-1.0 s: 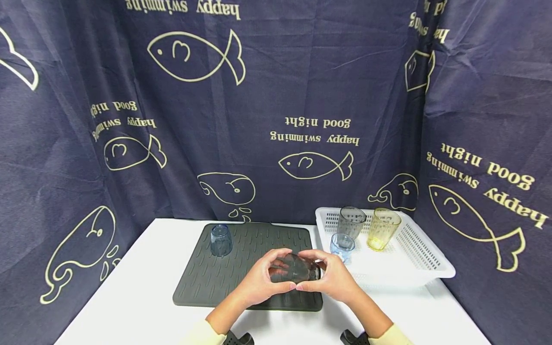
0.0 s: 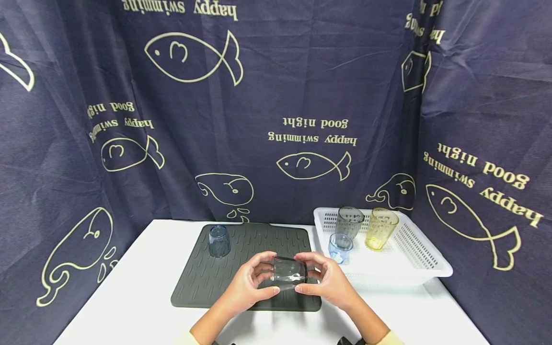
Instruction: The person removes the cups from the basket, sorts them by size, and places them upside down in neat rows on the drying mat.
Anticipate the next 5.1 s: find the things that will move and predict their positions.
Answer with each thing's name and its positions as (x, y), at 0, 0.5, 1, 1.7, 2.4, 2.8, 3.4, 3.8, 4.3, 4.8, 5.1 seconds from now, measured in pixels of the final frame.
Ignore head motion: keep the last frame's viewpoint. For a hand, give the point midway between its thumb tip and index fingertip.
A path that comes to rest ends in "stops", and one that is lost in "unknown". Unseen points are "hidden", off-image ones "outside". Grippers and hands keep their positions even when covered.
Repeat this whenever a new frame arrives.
small dark gray glass cup: (289, 272) (287, 273) (280, 268) (271, 258) (266, 249) (264, 244) (263, 242) (262, 239) (259, 237) (254, 239) (253, 241)
left hand: (278, 273) (276, 274) (261, 272) (222, 270) (196, 282) (193, 284) stops
right hand: (297, 273) (293, 275) (285, 269) (276, 259) (272, 250) (270, 246) (268, 242) (266, 238) (261, 235) (255, 235) (252, 234)

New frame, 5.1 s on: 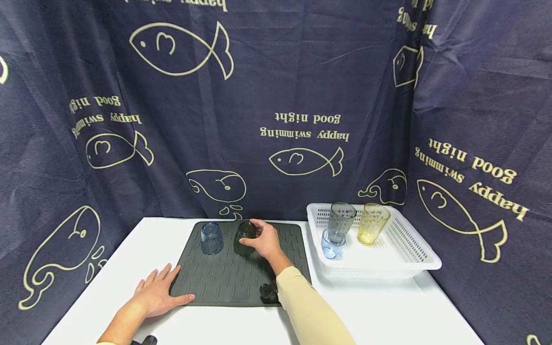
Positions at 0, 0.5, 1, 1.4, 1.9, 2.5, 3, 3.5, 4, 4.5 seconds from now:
right hand: (245, 231) (243, 233) (243, 232) (241, 231) (240, 233) (240, 234) (240, 235) (240, 234) (243, 235) (250, 242)

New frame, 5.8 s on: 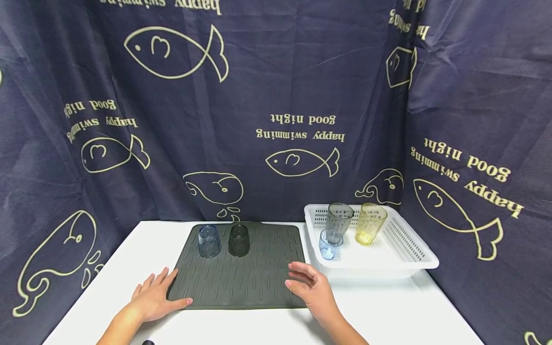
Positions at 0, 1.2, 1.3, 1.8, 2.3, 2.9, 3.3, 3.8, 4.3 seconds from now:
right hand: (290, 275) (339, 254) (342, 250) (349, 234) (346, 230) (343, 233) (341, 237) (338, 241) (335, 243)

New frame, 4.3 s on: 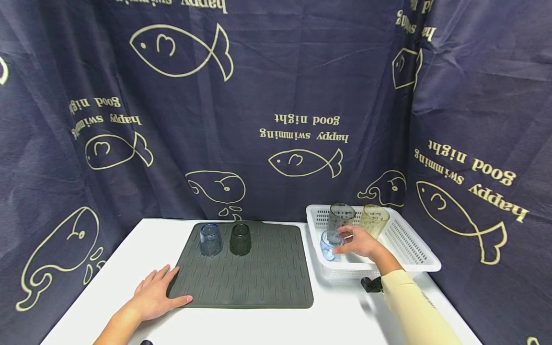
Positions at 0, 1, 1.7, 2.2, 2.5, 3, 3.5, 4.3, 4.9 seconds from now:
small blue glass cup: (331, 245) (332, 246) (334, 244) (334, 242) (334, 241) (327, 239) (318, 241) (301, 247) (294, 251)
left hand: (183, 284) (222, 272) (235, 267) (248, 265) (255, 264) (264, 259) (270, 257) (281, 255) (284, 252)
right hand: (337, 244) (335, 249) (335, 244) (336, 239) (334, 238) (328, 237) (319, 242) (299, 250) (291, 253)

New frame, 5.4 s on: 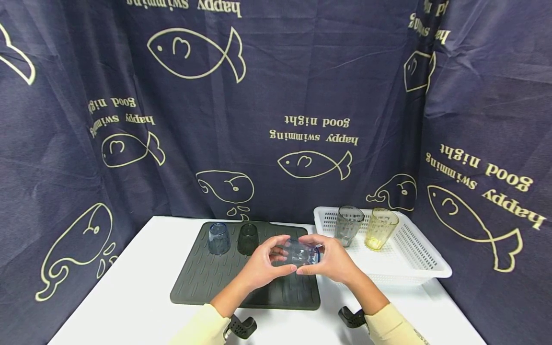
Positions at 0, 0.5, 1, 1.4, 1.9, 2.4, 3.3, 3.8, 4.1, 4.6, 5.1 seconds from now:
small blue glass cup: (302, 253) (300, 253) (295, 256) (292, 260) (290, 253) (286, 246) (286, 242) stops
left hand: (293, 253) (289, 254) (284, 258) (281, 261) (272, 260) (249, 269) (198, 280) (191, 282) stops
right hand: (298, 257) (299, 255) (300, 258) (297, 261) (295, 254) (292, 248) (288, 242) (288, 240) stops

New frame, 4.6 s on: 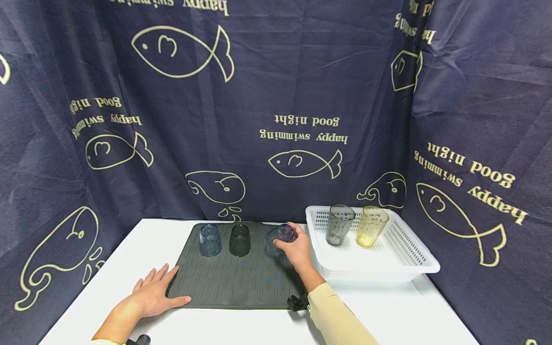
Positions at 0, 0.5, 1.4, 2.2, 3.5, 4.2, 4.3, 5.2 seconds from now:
right hand: (281, 234) (279, 235) (276, 235) (274, 236) (275, 236) (278, 237) (278, 237) (284, 249)

